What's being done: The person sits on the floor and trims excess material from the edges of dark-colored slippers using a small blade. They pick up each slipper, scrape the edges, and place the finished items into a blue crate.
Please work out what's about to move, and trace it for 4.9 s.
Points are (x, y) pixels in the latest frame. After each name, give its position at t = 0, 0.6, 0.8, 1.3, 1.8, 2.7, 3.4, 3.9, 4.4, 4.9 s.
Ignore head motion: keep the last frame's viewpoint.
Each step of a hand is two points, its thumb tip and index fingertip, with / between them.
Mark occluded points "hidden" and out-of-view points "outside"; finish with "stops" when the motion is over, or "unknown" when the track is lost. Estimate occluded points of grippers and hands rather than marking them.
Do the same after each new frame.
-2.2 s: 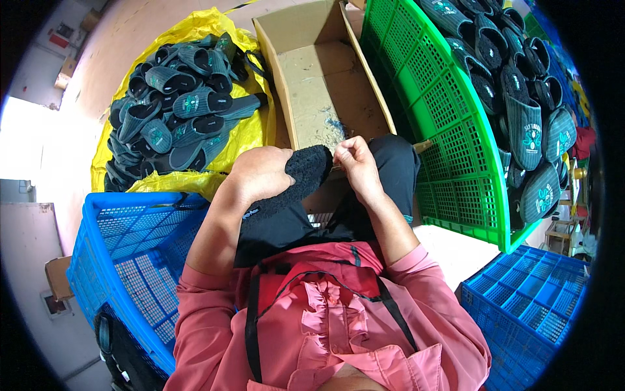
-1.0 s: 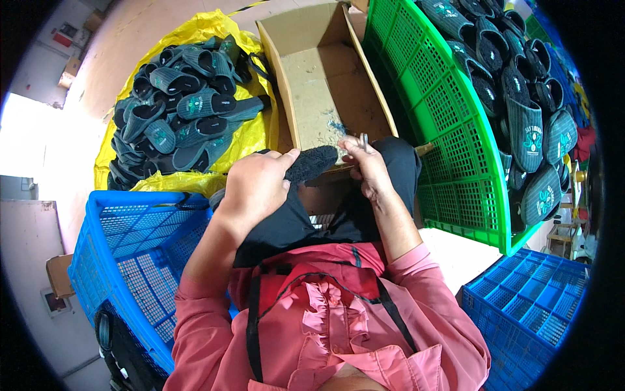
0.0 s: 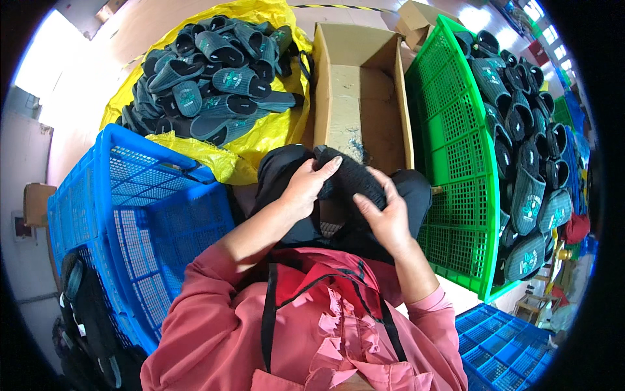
gray-green slipper with black fleece lining: (350, 178) (302, 181) (304, 176) (299, 173) (293, 176) (288, 170) (291, 169) (285, 179) (290, 187) (293, 173)
small metal thread snips: hidden (328, 155) (330, 149) (333, 144) (332, 154) hidden hidden (320, 165) (325, 162) (329, 153)
left hand: (336, 159)/(338, 163) (290, 158)/(285, 157) (288, 147)/(277, 149) (296, 194)/(285, 174) (287, 187)/(275, 184) (265, 158)/(257, 156) (293, 155)/(282, 155) (288, 158)/(285, 155) (296, 201)/(299, 173) (292, 180)/(301, 155)
right hand: (357, 197)/(369, 171) (305, 174)/(311, 161) (306, 161)/(308, 157) (310, 151)/(305, 151) (306, 158)/(305, 154) (296, 161)/(309, 155) (293, 162)/(304, 156) (303, 171)/(310, 164) (311, 170)/(312, 163) (319, 163)/(321, 159)

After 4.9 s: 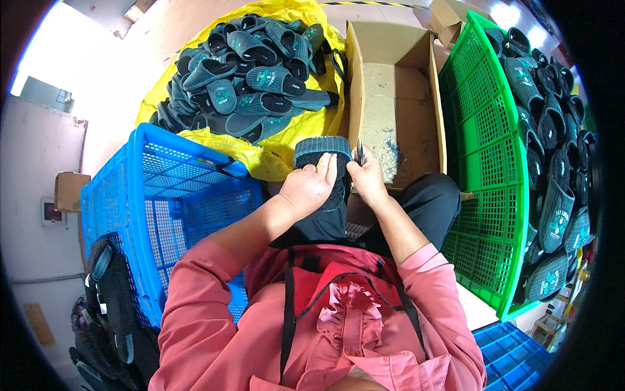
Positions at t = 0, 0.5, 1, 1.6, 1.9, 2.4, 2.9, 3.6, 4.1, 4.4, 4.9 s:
gray-green slipper with black fleece lining: (323, 173) (325, 162) (327, 160) (329, 153) (333, 150) (325, 147) (331, 138) (326, 137) (352, 168) (351, 174) (344, 181)
small metal thread snips: (359, 154) (358, 150) (366, 160) (363, 141) (366, 146) (362, 147) (357, 134) (359, 160) (374, 159) (383, 158) (398, 157)
left hand: (322, 181)/(331, 156) (332, 156)/(331, 150) (337, 169)/(337, 150) (340, 158)/(338, 154) (343, 158)/(340, 159) (335, 174)/(336, 156) (346, 159)/(344, 158) (352, 133)/(353, 113) (375, 183)/(387, 161) (377, 186)/(385, 167) (369, 185)/(380, 164)
right hand: (349, 164)/(351, 160) (348, 157)/(347, 151) (349, 166)/(354, 159) (356, 146)/(355, 145) (356, 150)/(356, 150) (349, 147)/(352, 143) (352, 139)/(354, 137) (359, 160)/(355, 152) (411, 150)/(389, 147) (407, 154)/(387, 157) (400, 153)/(384, 153)

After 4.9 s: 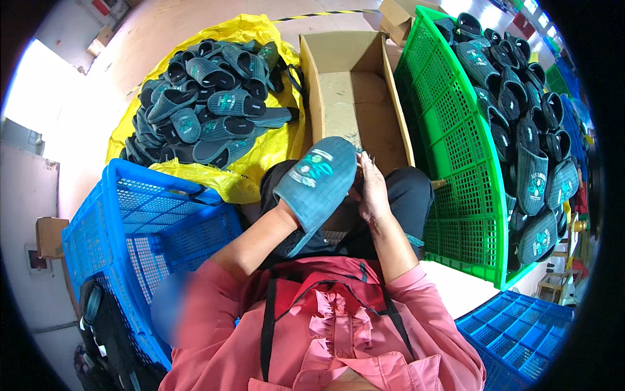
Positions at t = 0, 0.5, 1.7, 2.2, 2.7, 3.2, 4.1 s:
gray-green slipper with black fleece lining: (314, 191) (315, 206) (315, 185) (334, 193) (342, 188) (321, 166) (325, 163)
small metal thread snips: (363, 158) hidden (365, 164) (376, 166) (388, 163) (375, 160) (383, 161)
left hand: (339, 190)/(347, 168) (326, 201)/(335, 185) (339, 196)/(345, 173) (336, 234)/(348, 217) (320, 223)/(325, 194) (301, 213)/(300, 168) (304, 207)/(300, 165)
right hand: (364, 153)/(349, 157) (370, 157)/(349, 159) (357, 160)/(340, 166) (369, 159)/(354, 158) (384, 151)/(368, 149) (359, 151)/(356, 153) (373, 149)/(364, 150)

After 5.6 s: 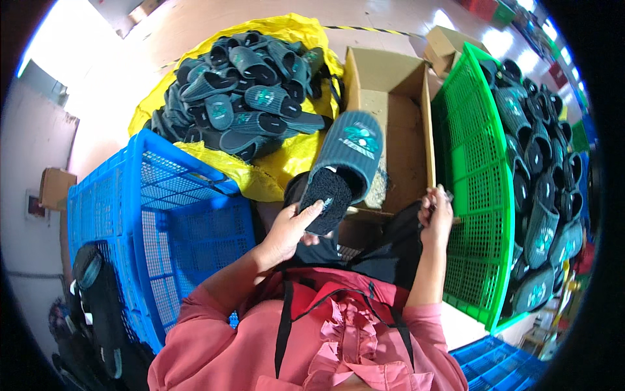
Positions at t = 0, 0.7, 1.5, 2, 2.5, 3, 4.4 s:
gray-green slipper with black fleece lining: (342, 171) (214, 41) hidden hidden hidden hidden hidden
gray-green slipper with black fleece lining: (87, 268) (87, 268) (87, 268) (87, 268) (82, 281) (157, 142) (321, 247)
small metal thread snips: (446, 196) (464, 210) (451, 202) (438, 192) (439, 193) (442, 197) (345, 231)
left hand: (320, 207)/(326, 212) (225, 47)/(242, 56) (277, 146)/(280, 143) (186, 215)/(172, 191) (95, 257)/(89, 248) (141, 213)/(133, 196) (313, 227)/(312, 219)
right hand: (441, 186)/(430, 191) (460, 195)/(453, 199) (444, 190)/(441, 193) (429, 191)/(426, 186) (427, 192)/(425, 186) (429, 197)/(428, 189) (341, 229)/(326, 226)

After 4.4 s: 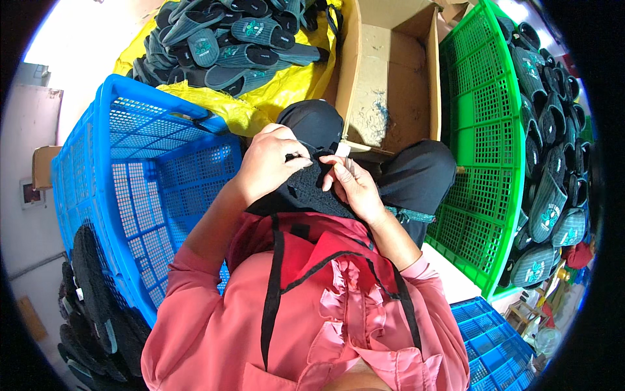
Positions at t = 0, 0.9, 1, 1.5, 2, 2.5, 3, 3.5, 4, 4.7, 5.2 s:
gray-green slipper with black fleece lining: (314, 186) (314, 187) (314, 187) (311, 188) (311, 187) (311, 185) (320, 181) (314, 186) (312, 195) (321, 176) (352, 117)
small metal thread snips: (342, 168) (320, 169) (318, 172) (315, 170) (315, 170) (349, 175) (374, 175) (375, 176) (379, 179) (422, 157) (430, 147)
left hand: (306, 163)/(304, 153) (306, 158)/(301, 157) (307, 159)/(302, 159) (309, 159)/(304, 159) (310, 159)/(305, 158) (308, 149)/(303, 148) (387, 94)/(387, 92) (360, 140)/(350, 135) (328, 197)/(329, 180) (324, 177)/(333, 149) (338, 157)/(363, 150)
right hand: (337, 165)/(321, 161) (325, 175)/(324, 172) (321, 178)/(322, 177) (317, 180)/(325, 174) (316, 179)/(324, 174) (337, 181)/(342, 165) (355, 187)/(361, 173) (354, 191)/(357, 170) (355, 191)/(358, 178) (409, 146)/(401, 144) (412, 139)/(411, 121)

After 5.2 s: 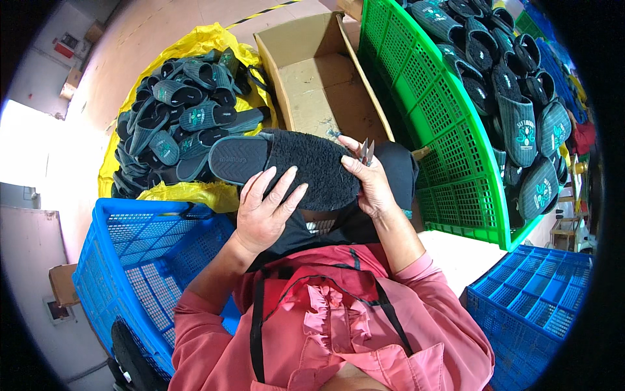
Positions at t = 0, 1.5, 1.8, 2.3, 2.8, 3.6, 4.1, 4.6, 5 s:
gray-green slipper with black fleece lining: (285, 166) (284, 223) (283, 227) (283, 233) (282, 234) (283, 238) (282, 236) (281, 239) (280, 234)
small metal thread snips: (366, 152) (334, 187) (335, 193) (333, 197) (323, 198) (324, 207) (311, 218) (337, 232) (337, 217)
left hand: (287, 203)/(302, 189) (308, 201)/(308, 195) (306, 196)/(303, 196) (302, 195)/(300, 198) (303, 195)/(304, 198) (303, 207)/(299, 209) (301, 206)/(299, 208) (301, 203)/(298, 204) (314, 212)/(312, 209)
right hand: (344, 156)/(341, 139) (315, 201)/(312, 177) (320, 201)/(313, 187) (321, 208)/(312, 198) (307, 208)/(306, 209) (331, 200)/(320, 206) (312, 218)/(312, 223) (323, 254)/(321, 232) (317, 239)/(321, 223)

